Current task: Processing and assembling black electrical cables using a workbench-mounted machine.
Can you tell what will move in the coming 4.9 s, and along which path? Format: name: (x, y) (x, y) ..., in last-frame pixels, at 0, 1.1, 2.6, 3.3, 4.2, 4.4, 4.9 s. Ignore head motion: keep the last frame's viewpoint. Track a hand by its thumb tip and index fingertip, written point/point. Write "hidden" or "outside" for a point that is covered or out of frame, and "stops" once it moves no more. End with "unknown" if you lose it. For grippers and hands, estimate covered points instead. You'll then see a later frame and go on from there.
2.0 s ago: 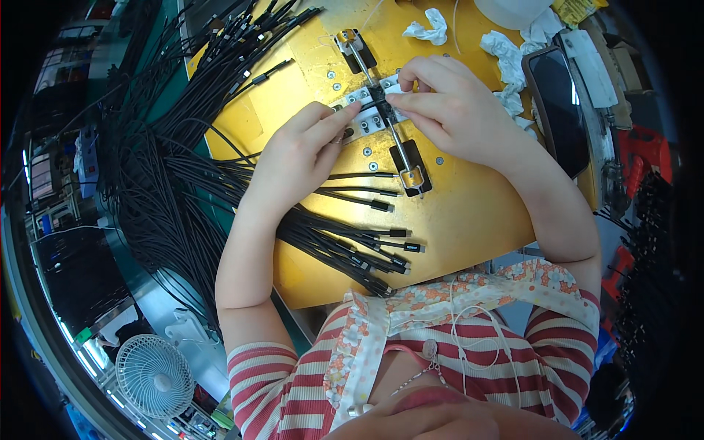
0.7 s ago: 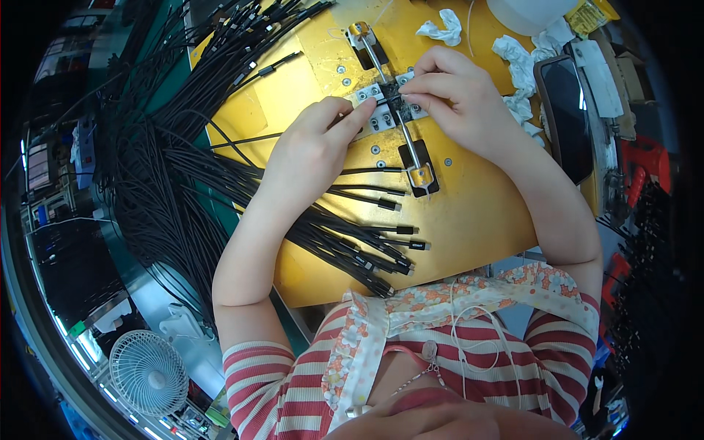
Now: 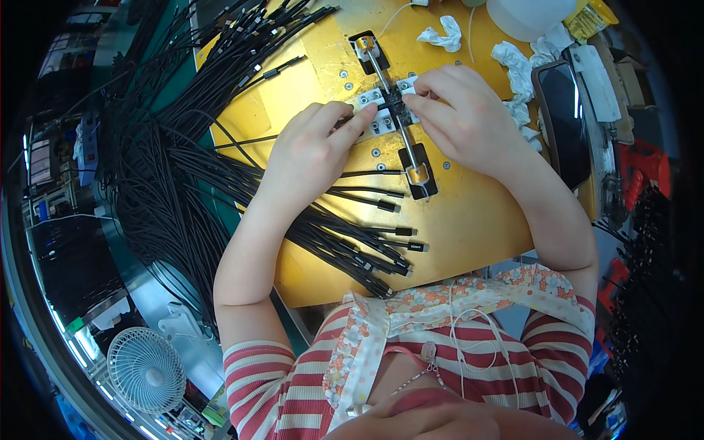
black cable: hidden hidden (383, 105) (384, 105) (371, 194) stops
black cable: hidden hidden (377, 141) (380, 139) (386, 107) stops
black cable with thick plug: (272, 74) (270, 74) (354, 86) stops
left hand: (348, 138)/(372, 107) (233, 107)/(226, 86) (354, 134)/(379, 106) (356, 137)/(379, 109) (350, 136)/(372, 112) stops
right hand: (423, 117)/(415, 102) (424, 111)/(425, 106) (409, 107)/(409, 100) (404, 150)/(398, 136) (415, 106)/(412, 99) (411, 104)/(408, 99) (419, 110)/(412, 98)

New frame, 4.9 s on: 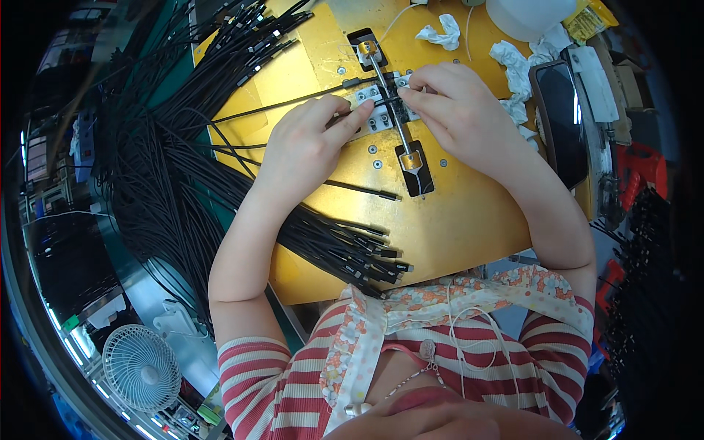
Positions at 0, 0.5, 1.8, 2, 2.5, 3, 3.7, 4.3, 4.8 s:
black cable: (380, 102) (380, 127) (382, 101) (382, 101) (375, 105) (371, 107) (359, 208) stops
black cable with thick plug: (352, 82) (352, 82) (352, 82) (352, 82) (330, 80) (364, 131) (378, 136) (378, 103) (375, 102)
left hand: (345, 132)/(370, 107) (363, 140)/(364, 113) (350, 129)/(374, 106) (352, 130)/(375, 107) (303, 107)/(310, 89) (323, 139)/(330, 140) (378, 156)/(374, 132) (348, 133)/(372, 107) (347, 130)/(370, 106)
right hand: (417, 108)/(410, 96) (417, 137)/(411, 126) (412, 98)/(413, 94) (412, 101)/(414, 95) (417, 106)/(413, 97) (419, 109)/(414, 100) (412, 149)/(413, 132) (406, 102)/(409, 95) (419, 114)/(412, 100)

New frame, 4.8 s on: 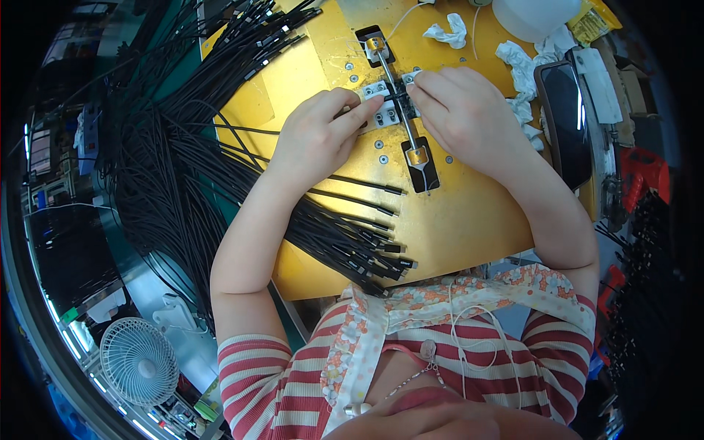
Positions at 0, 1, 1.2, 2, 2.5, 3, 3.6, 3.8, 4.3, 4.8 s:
thick bundle of black cables: (334, 242) (295, 232) (279, 269) (229, 272) (229, 272) hidden hidden hidden hidden hidden
small bunch of black cables: hidden hidden hidden (215, 83) (212, 85) (323, 155) (357, 155) (361, 153) stops
black cable with thick plug: hidden hidden hidden hidden hidden (494, 204) (474, 173) (484, 165) hidden hidden
left hand: (356, 126)/(380, 102) (328, 304)/(324, 227) (287, 279)/(295, 266) (216, 128)/(213, 104) (198, 108)/(192, 96) (324, 130)/(337, 97) (359, 135)/(381, 103) stops
right hand: (427, 111)/(421, 98) (421, 82)/(418, 75) (419, 80)/(415, 73) (421, 94)/(420, 87) (423, 96)/(421, 89) (420, 107)/(412, 90) (423, 97)/(416, 91) (418, 97)/(416, 92) (431, 109)/(422, 98) (423, 124)/(420, 113)

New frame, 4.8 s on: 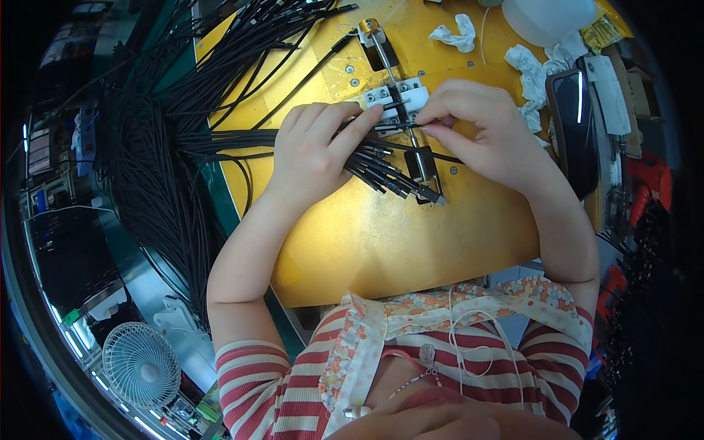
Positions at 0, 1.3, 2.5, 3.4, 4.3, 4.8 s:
small bunch of black cables: (363, 161) (358, 175) (356, 163) (352, 180) (368, 163) (367, 165)
black cable with thick plug: hidden (496, 185) (503, 80) (433, 175) (442, 163) (439, 160)
black cable: (389, 106) hidden hidden (363, 250) stops
left hand: (356, 144)/(381, 109) (361, 152)/(384, 124) (353, 158)/(372, 118) (365, 160)/(372, 138) (352, 150)/(388, 111) (349, 155)/(387, 114)
right hand: (426, 132)/(424, 121) (422, 103)/(423, 96) (512, 129)/(463, 76) (417, 154)/(411, 141) (422, 106)/(424, 100) (427, 119)/(426, 109)

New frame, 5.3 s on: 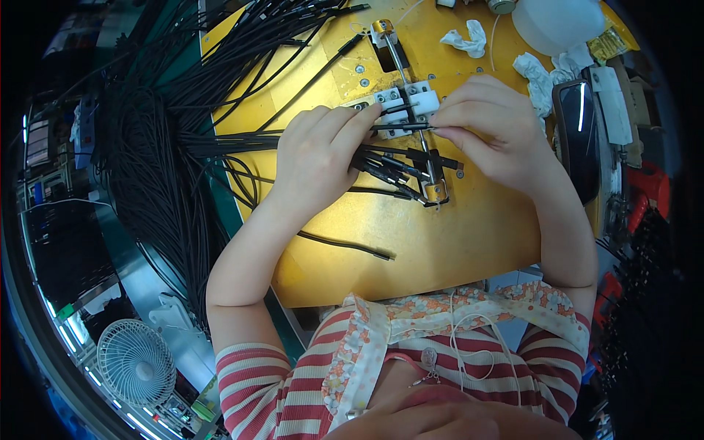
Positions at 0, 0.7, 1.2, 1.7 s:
small bunch of black cables: (371, 162) (351, 186) (368, 160) (367, 159)
black cable with thick plug: (443, 162) (453, 173) (456, 158) hidden
left hand: (351, 147)/(379, 110) (342, 173)/(381, 134) (349, 148)/(392, 109) (346, 147)/(390, 108)
right hand: (442, 133)/(442, 124) (426, 149)/(425, 140) (423, 106)/(426, 100) (443, 140)/(449, 116)

